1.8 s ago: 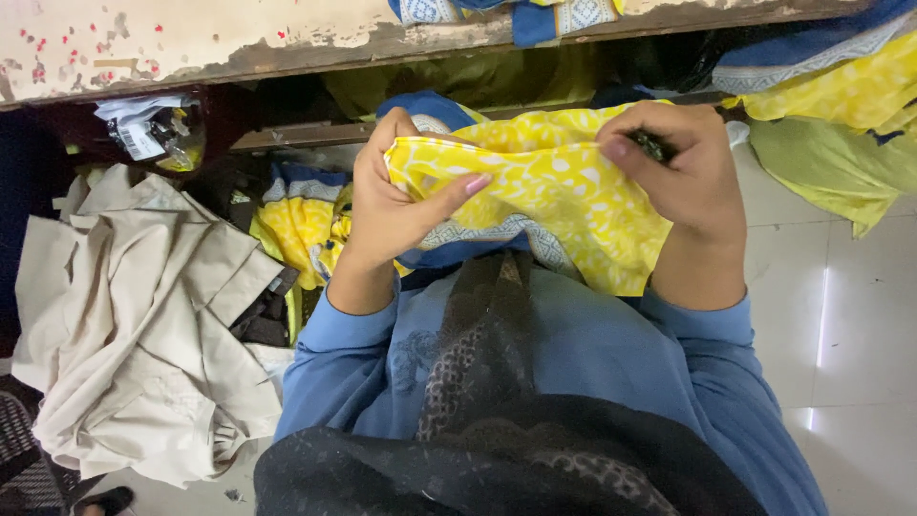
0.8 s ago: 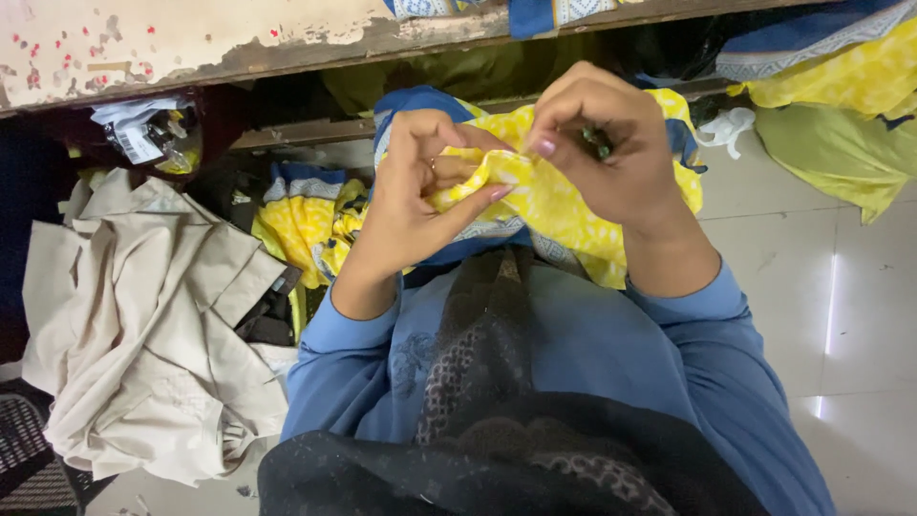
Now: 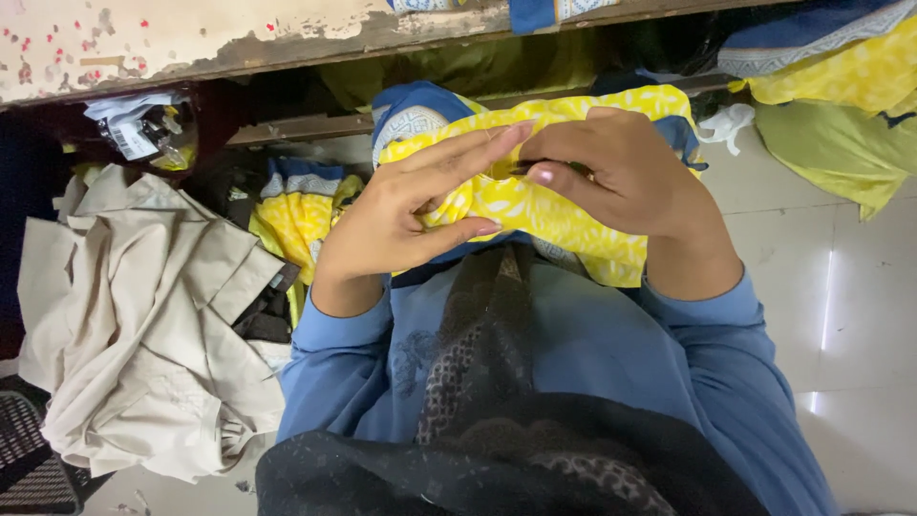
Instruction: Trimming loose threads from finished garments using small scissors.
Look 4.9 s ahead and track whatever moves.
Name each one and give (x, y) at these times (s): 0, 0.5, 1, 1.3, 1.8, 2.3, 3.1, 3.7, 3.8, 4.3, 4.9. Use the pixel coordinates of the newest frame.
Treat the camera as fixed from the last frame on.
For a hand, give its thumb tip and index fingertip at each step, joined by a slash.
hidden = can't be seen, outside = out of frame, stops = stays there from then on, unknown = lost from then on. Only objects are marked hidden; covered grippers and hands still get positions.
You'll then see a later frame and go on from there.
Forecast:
yellow patterned garment with blue trim: (527, 201) (516, 208) (506, 209) (510, 202) (497, 180) (516, 182) (535, 180) (538, 180) (534, 179) (523, 162) (524, 164)
small green thread snips: (552, 169) (528, 174) (527, 172) (551, 151) (564, 172) (608, 152) (603, 121) (611, 132) (590, 159) (579, 185) (570, 194)
left hand: (501, 224)/(518, 135) (504, 221)/(517, 137) (504, 222)/(514, 125) (498, 221)/(491, 105) (456, 173)/(466, 132) (485, 194)/(424, 201) (493, 188)/(427, 162) (502, 191)/(428, 150) (505, 192)/(432, 155) (510, 201)/(443, 173) (515, 210)/(443, 173)
right hand: (536, 172)/(526, 168) (512, 183)/(489, 163) (500, 170)/(500, 177) (513, 180)/(488, 143) (511, 188)/(516, 182) (548, 152)/(553, 148) (587, 126)/(593, 88) (561, 156)/(585, 97) (583, 183)/(570, 150) (545, 196)/(548, 175) (606, 191)/(539, 195)

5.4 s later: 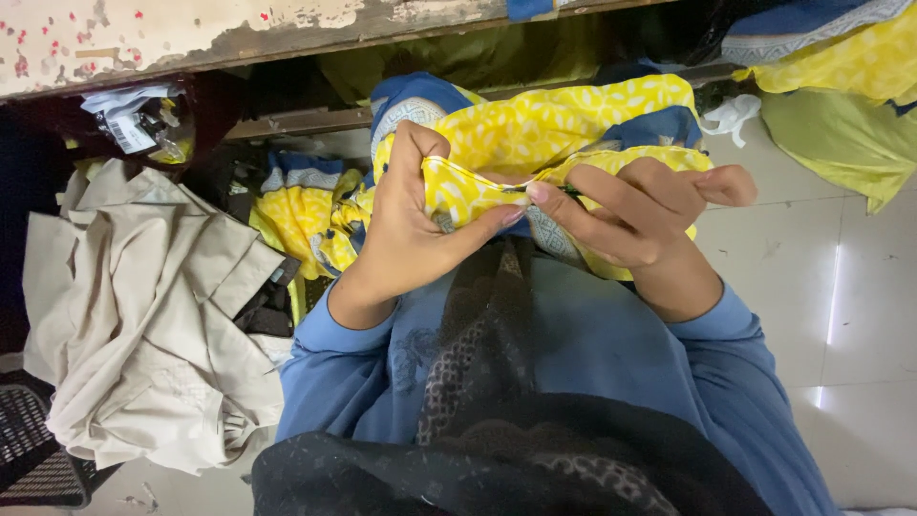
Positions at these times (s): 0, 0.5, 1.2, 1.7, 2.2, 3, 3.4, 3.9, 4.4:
yellow patterned garment with blue trim: (519, 155) (518, 179) (537, 171) (526, 158) (524, 158) (527, 183) (521, 184) (528, 183) (535, 188)
small green thread snips: (567, 189) (590, 161) (643, 148) (586, 189) (575, 199) (675, 133) (615, 177) (600, 160) (599, 147)
left hand: (511, 204)/(440, 172) (477, 184)/(414, 157) (509, 181)/(439, 173) (515, 204)/(451, 192) (516, 207)/(450, 195) (460, 191)/(387, 174) (459, 198)/(387, 172) (520, 204)/(476, 140) (522, 230)/(529, 130)
right hand: (593, 189)/(538, 188) (544, 185)/(552, 174) (567, 171)/(607, 83) (540, 211)/(540, 185) (580, 217)/(542, 183) (623, 120)/(612, 130) (562, 183)/(588, 166) (548, 153)/(545, 160) (584, 162)/(565, 129)

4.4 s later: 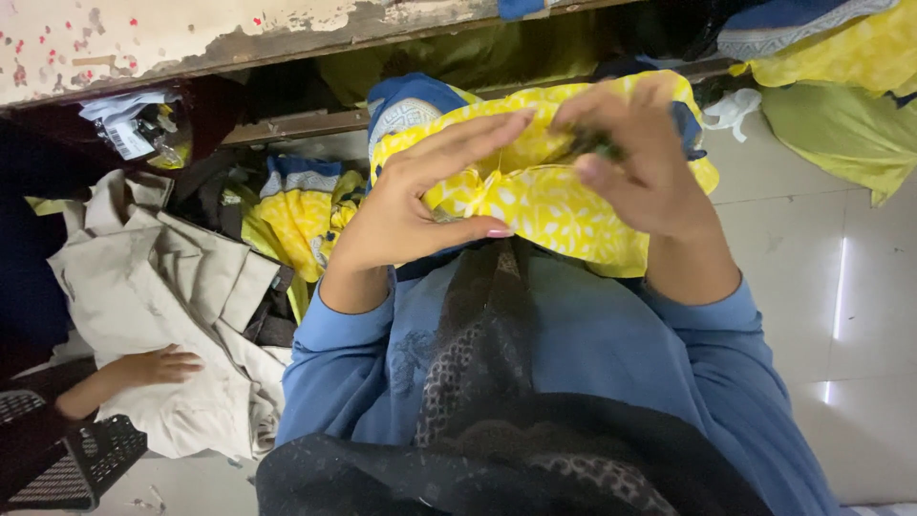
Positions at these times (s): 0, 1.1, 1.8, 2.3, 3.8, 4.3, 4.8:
yellow patterned garment with blue trim: (527, 186) (539, 168) (517, 192) (493, 176) (521, 192) stops
small green thread snips: (592, 143) (620, 145) (552, 180) (548, 179) (570, 140) (555, 162) (556, 161)
left hand: (515, 229)/(520, 128) (507, 252)/(541, 201) (500, 228)/(514, 135) (503, 238)/(491, 104) (512, 214)/(526, 160) (508, 206)/(518, 145) (512, 210)/(521, 138)
right hand: (577, 159)/(558, 126) (576, 115)/(556, 135) (544, 184)/(528, 177) (494, 191)/(506, 185) (531, 151)/(538, 140) (533, 159)/(534, 172) (525, 157)/(516, 169)

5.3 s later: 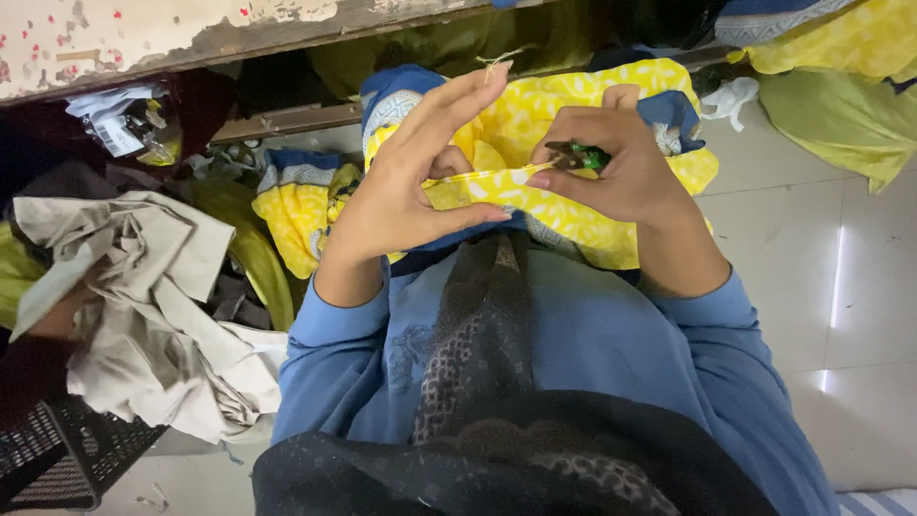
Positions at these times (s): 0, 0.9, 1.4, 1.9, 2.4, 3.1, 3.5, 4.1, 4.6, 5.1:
yellow patterned garment with blue trim: (509, 175) (494, 177) (536, 173) (506, 167) (514, 153) (510, 140) (510, 139) (509, 139) (509, 140) (512, 148)
small green thread snips: (580, 156) (826, 140) (707, 144) (564, 149) (576, 151) (572, 157) (570, 165) (561, 168) (559, 168) (595, 171)
left hand: (511, 208)/(501, 90) (231, 187)/(195, 183) (400, 175)/(341, 201) (442, 156)/(405, 166) (501, 182)/(450, 182) (504, 191)/(463, 178) (507, 191)/(460, 180) (508, 188)/(468, 179) (516, 190)/(479, 179) (507, 191)/(450, 180)
right hand: (525, 182)/(537, 166) (780, 137)/(786, 135) (893, 141)/(874, 121) (524, 156)/(516, 143) (545, 152)/(535, 147) (538, 170)/(531, 147) (586, 167)/(527, 170) (550, 171)/(526, 170) (561, 172)/(522, 167) (540, 186)/(553, 142)

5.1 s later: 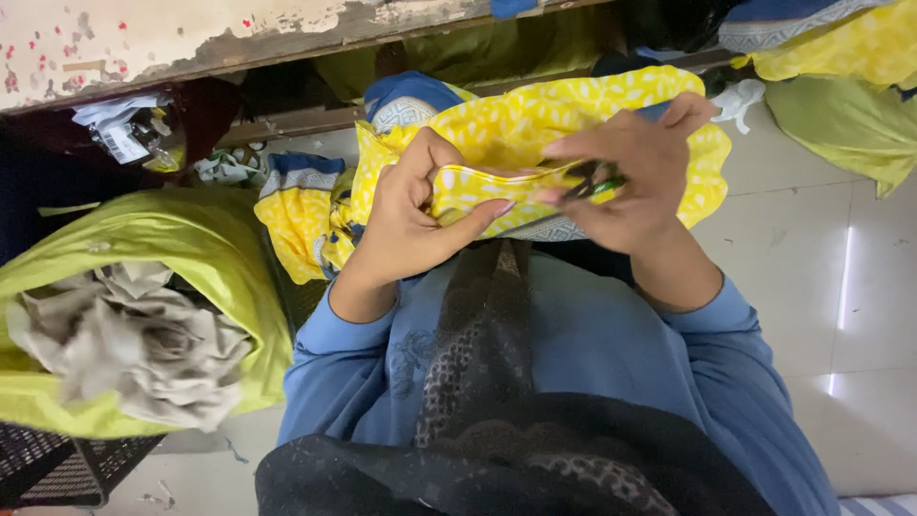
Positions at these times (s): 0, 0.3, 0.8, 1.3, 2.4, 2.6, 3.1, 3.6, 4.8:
yellow patterned garment with blue trim: (509, 158) (509, 177) (485, 181) (490, 173) (553, 184) (560, 177) (573, 169) (549, 167) (544, 153)
small green thread snips: (592, 181) (609, 170) (772, 154) (758, 148) (710, 162) (717, 152) (692, 151) (656, 185) (622, 180)
left hand: (504, 200)/(446, 189) (431, 195)/(378, 172) (203, 190)/(156, 206) (205, 118)/(123, 126) (539, 192)/(490, 181) (539, 186)/(499, 174) (561, 171)/(498, 155) (566, 184)/(498, 153) (565, 194)/(509, 162)
right hand: (537, 195)/(550, 151) (566, 195)/(579, 194) (719, 163)/(726, 175) (709, 153)/(716, 151) (644, 166)/(643, 167) (655, 150)/(651, 154) (628, 139)/(626, 112) (575, 189)/(609, 176) (590, 189)/(597, 175)

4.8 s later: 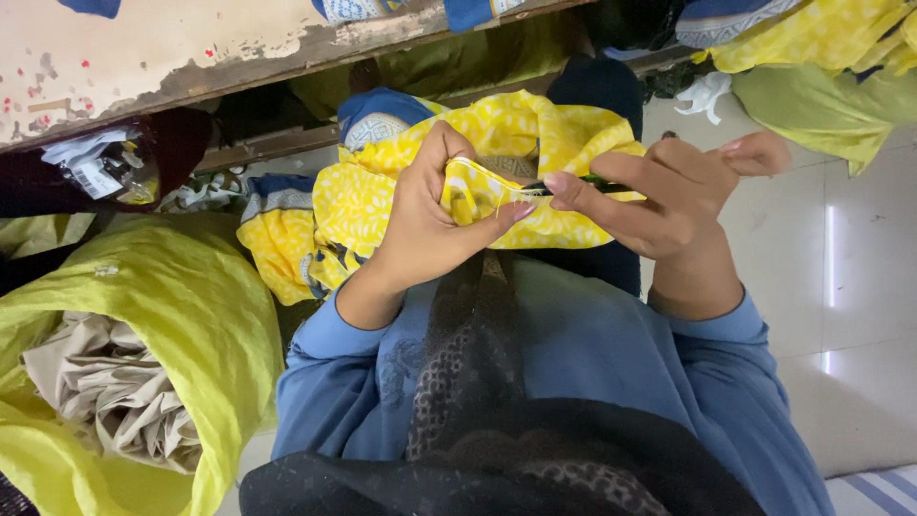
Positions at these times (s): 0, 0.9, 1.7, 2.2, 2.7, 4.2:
yellow patterned garment with blue trim: (502, 165) (502, 159) (495, 175) (364, 192) (540, 195) (505, 191)
small green thread snips: (580, 185) (574, 183) (577, 131) (640, 119) hidden (605, 148)
left hand: (526, 203)/(468, 175) (523, 195)/(466, 187) (418, 160)/(393, 163) outside (342, 139)/(277, 146) (454, 165)/(435, 177)
right hand: (552, 195)/(555, 182) (533, 199)/(542, 181) (551, 172)/(569, 101) (632, 112)/(633, 85) outside (577, 135)/(554, 137)

